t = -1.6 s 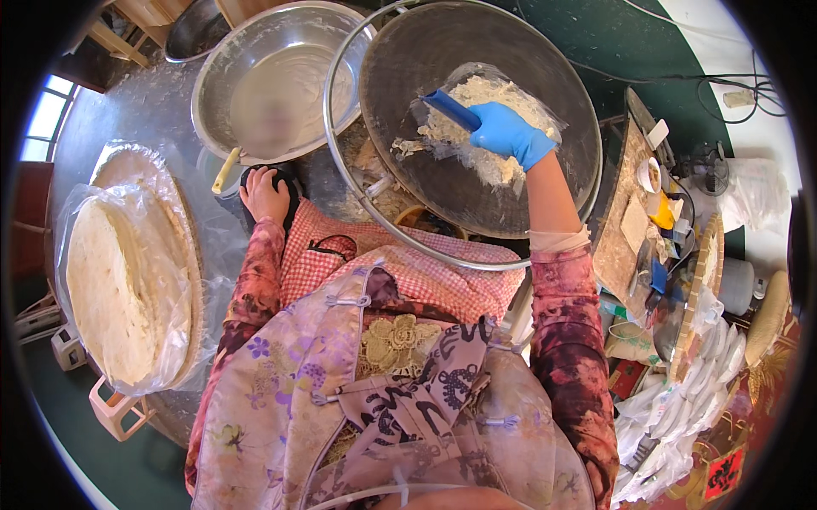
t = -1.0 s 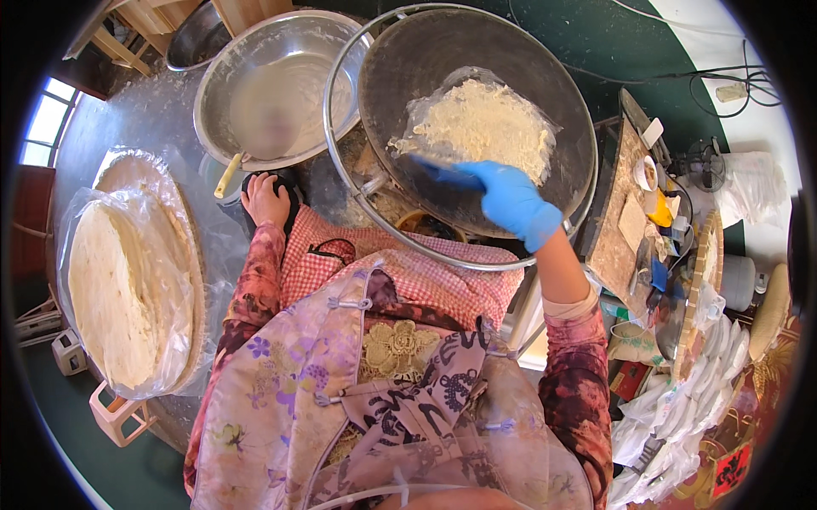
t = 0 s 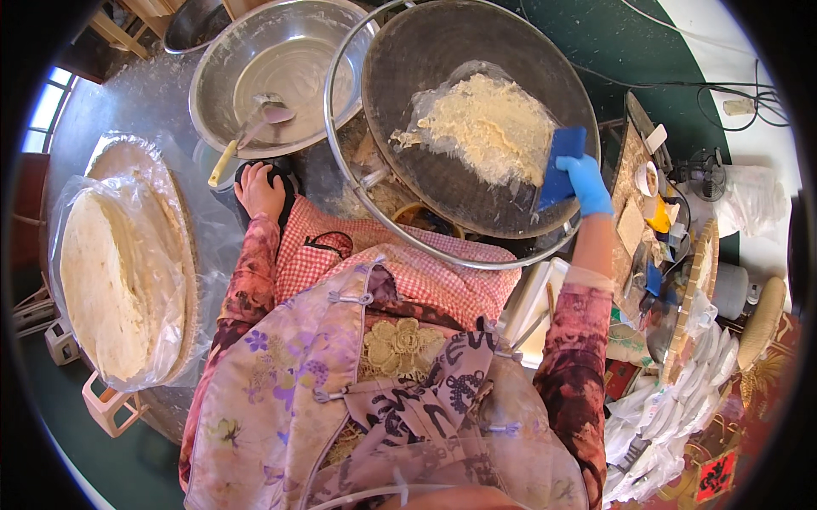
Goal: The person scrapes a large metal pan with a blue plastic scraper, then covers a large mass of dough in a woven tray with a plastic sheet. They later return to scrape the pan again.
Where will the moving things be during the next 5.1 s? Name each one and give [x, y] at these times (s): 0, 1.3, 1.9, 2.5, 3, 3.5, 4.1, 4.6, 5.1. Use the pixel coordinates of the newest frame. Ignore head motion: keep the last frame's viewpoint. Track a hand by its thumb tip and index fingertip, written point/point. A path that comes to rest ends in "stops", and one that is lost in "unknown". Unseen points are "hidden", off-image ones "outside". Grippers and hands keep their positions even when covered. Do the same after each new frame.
blue plastic scraper: [560, 166] [478, 121] [602, 200] [621, 194] [594, 229] [571, 326] [637, 286] [599, 309] [571, 338]
left hand: [276, 177]/[269, 167] [275, 178]/[267, 168] [276, 177]/[270, 166] [271, 190]/[266, 177] [282, 193]/[276, 179] [434, 241]/[440, 232] [508, 290]/[513, 284] [605, 267]/[608, 252] [637, 272]/[633, 276]
right hand: [560, 162]/[558, 161] [486, 131]/[485, 122] [604, 210]/[607, 203] [611, 203]/[613, 198] [599, 241]/[597, 234] [568, 335]/[567, 330] [643, 299]/[640, 292] [607, 323]/[604, 310] [578, 346]/[574, 332]

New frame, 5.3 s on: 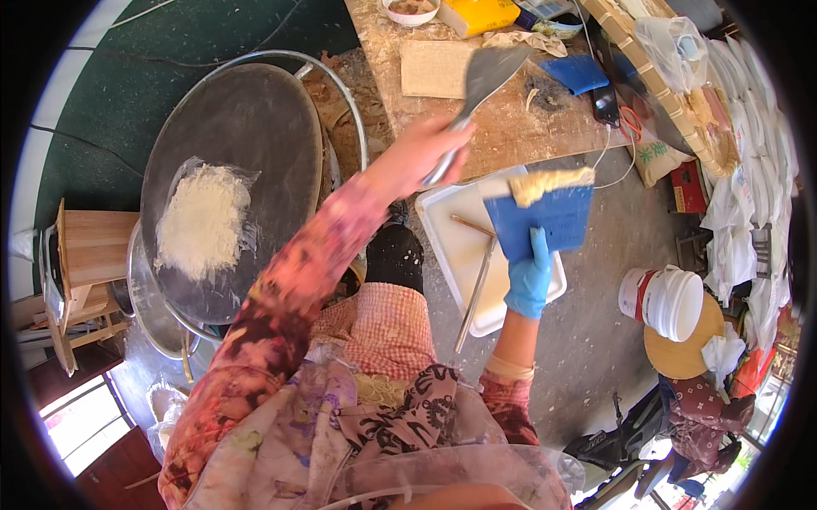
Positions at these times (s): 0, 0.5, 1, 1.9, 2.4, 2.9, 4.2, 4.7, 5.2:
blue plastic scraper: [539, 215] [453, 186] [432, 156] [502, 123] [510, 138] [510, 138] hidden hidden hidden
metal spatula with grey handle: [477, 92] [351, 213] [303, 143] [418, 131] [445, 122] hidden hidden hidden hidden
clear plastic sheet: [166, 427] [166, 427] [166, 427] [166, 427] [166, 427] [166, 427] outside [200, 478] [190, 494]
left hand: [463, 137]/[474, 139] [342, 249]/[359, 246] [319, 173]/[329, 179] [423, 168]/[415, 157] [319, 342]/[313, 325] [257, 439]/[248, 440] [229, 488]/[223, 486] outside outside
right hand: [540, 231]/[538, 213] [427, 222]/[433, 201] [417, 201]/[426, 186] [512, 121]/[517, 118] [408, 271]/[411, 275] [328, 369]/[322, 363] [223, 469]/[216, 475] [155, 386]/[154, 381] [118, 404]/[118, 402]

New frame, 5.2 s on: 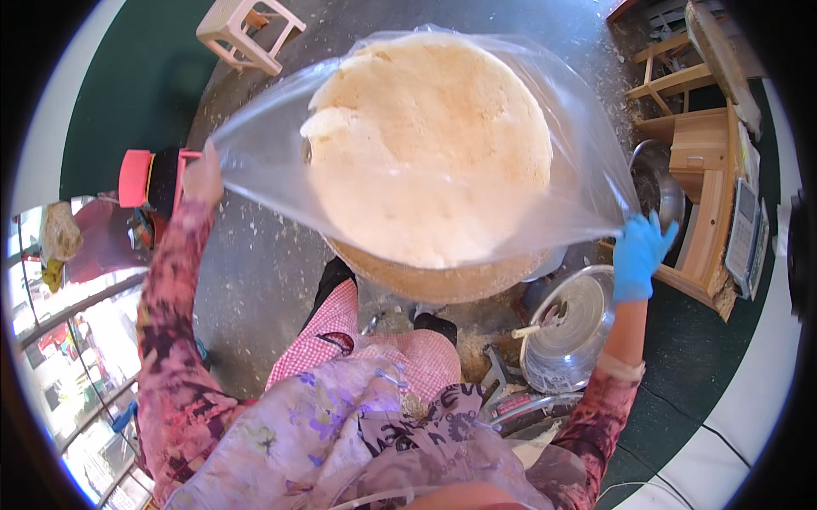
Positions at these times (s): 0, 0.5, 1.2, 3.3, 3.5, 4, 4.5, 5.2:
clear plastic sheet: [428, 159] [393, 157] [416, 133] [407, 92] [430, 133] [444, 152] stops
left hand: [210, 165]/[202, 145] [275, 131]/[254, 84] [284, 12]/[280, 14] [273, 41]/[281, 45] [301, 68]/[300, 53] [403, 149]/[402, 118] [387, 144]/[383, 114] [357, 134]/[347, 121]
right hand: [628, 232]/[629, 230] [576, 165]/[608, 125] [573, 20]/[580, 22] [618, 77]/[619, 69] [595, 107]/[610, 86] [454, 168]/[466, 136] [473, 168]/[492, 138] [498, 175]/[523, 152]

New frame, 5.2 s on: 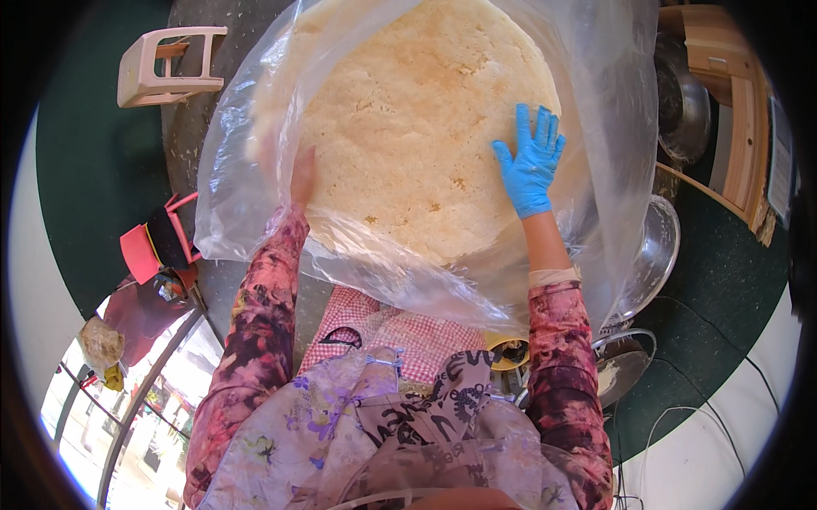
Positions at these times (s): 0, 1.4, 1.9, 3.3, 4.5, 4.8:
left hand: [314, 147]/[297, 133] [494, 183]/[489, 137] [484, 166]/[472, 112] [418, 143]/[404, 110] [347, 148]/[355, 132] [402, 248]/[411, 225]
right hand: [498, 142]/[523, 108] [528, 150]/[529, 153] [525, 137]/[514, 126] [421, 150]/[395, 144] [578, 207]/[588, 184] [477, 255]/[489, 228]

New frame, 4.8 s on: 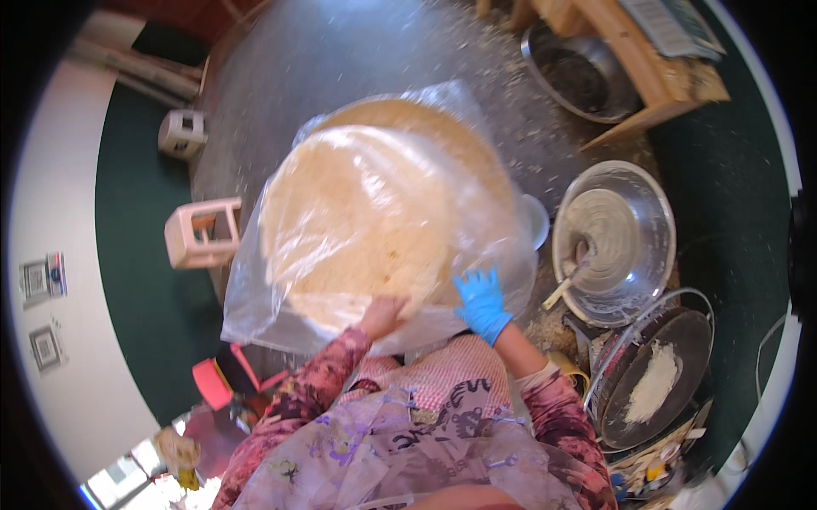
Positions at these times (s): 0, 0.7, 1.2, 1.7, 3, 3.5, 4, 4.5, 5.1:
clear plastic sheet: [377, 236] [416, 257] [416, 257] [416, 257] [416, 257] [416, 257] [337, 261] [310, 255] [320, 259]
left hand: [405, 322]/[406, 301] [434, 353]/[447, 337] [486, 381]/[499, 366] [536, 394]/[539, 384] [465, 384]/[474, 364] [363, 320]/[360, 276] [306, 325]/[304, 325] [316, 296]/[313, 293] [323, 324]/[320, 319]
right hand: [459, 303]/[457, 277] [462, 434]/[471, 422] [499, 430]/[506, 421] [509, 431]/[508, 425] [518, 421]/[527, 410] [437, 357]/[457, 320] [421, 330]/[432, 327] [367, 241]/[348, 203] [374, 262]/[355, 236]

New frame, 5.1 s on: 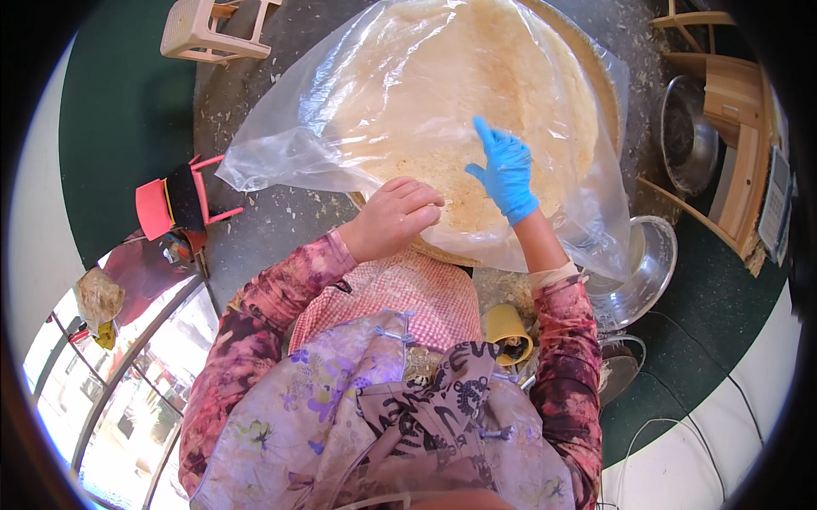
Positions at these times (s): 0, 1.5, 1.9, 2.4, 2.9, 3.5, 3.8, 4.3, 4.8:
clear plastic sheet: [440, 134] [438, 129] [435, 123] [437, 126] [443, 123] [446, 124] [452, 122] [467, 122] [484, 133]
left hand: [427, 223]/[431, 216] [424, 111]/[419, 109] [426, 112]/[419, 112] [421, 110]/[414, 111] [411, 110]/[404, 110] [407, 107]/[406, 97] [493, 186]/[509, 171] [491, 177]/[503, 159] [497, 178]/[506, 157]
right hand: [473, 164]/[474, 127] [517, 179]/[518, 166] [551, 131]/[575, 97] [538, 169]/[539, 168] [533, 197]/[529, 189] [540, 158]/[550, 171] [538, 156]/[550, 166] [643, 221]/[650, 219] [674, 229]/[667, 225]

